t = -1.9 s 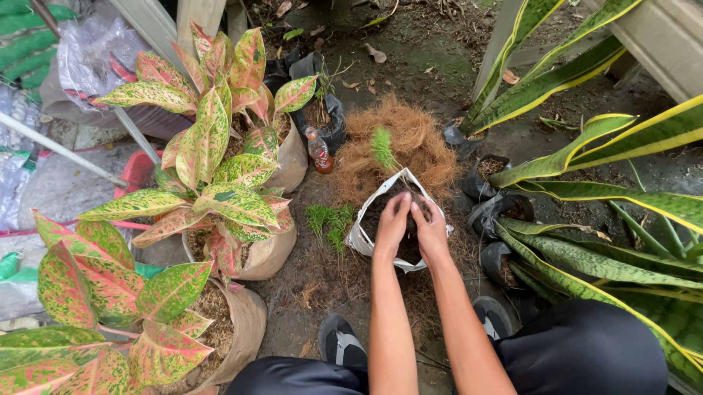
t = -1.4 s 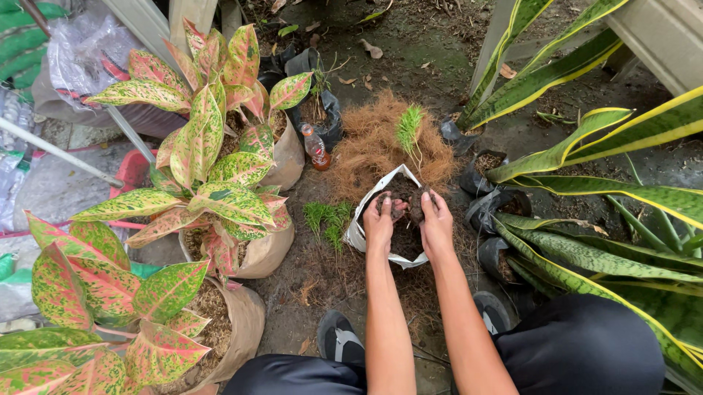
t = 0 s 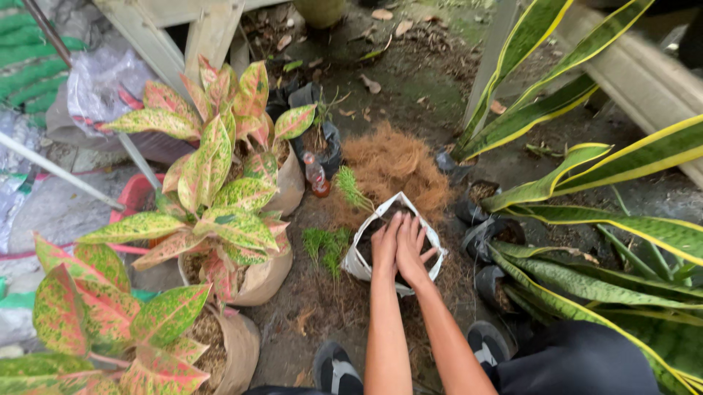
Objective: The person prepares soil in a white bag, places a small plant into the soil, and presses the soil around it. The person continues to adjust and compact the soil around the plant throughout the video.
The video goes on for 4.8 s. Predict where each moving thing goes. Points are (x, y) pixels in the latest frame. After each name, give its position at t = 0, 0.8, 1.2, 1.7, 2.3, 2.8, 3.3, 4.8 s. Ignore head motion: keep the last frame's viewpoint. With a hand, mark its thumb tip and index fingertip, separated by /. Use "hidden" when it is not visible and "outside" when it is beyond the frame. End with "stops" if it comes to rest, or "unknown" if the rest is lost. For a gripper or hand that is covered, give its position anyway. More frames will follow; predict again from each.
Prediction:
left hand: (395, 217)/(403, 218) (370, 214)/(384, 217) (359, 211)/(384, 201) (381, 220)/(396, 213) (359, 209)/(385, 208) (374, 215)/(378, 225) (374, 211)/(384, 210) (373, 211)/(389, 221)
right hand: (400, 230)/(408, 215) (388, 229)/(392, 216) (385, 232)/(387, 217) (391, 226)/(401, 209) (384, 228)/(389, 216) (396, 228)/(401, 217) (392, 259)/(399, 234) (391, 229)/(408, 210)

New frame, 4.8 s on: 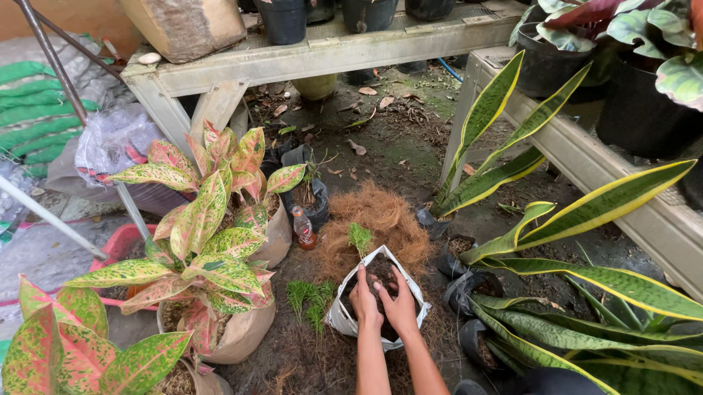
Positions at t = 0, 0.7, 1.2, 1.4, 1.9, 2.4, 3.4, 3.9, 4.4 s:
left hand: (360, 269)/(375, 279) (353, 270)/(369, 272) (354, 267)/(375, 269) (344, 271)/(372, 260) (356, 265)/(364, 264) (368, 266)/(372, 266) (357, 261)/(376, 257) (369, 268)/(371, 277) (358, 260)/(379, 261)
right hand: (377, 287)/(393, 268) (391, 278)/(385, 275) (380, 283)/(388, 270) (367, 291)/(375, 271) (380, 282)/(397, 265) (378, 286)/(395, 268) (376, 294)/(382, 282) (395, 276)/(405, 263) (382, 282)/(392, 269)

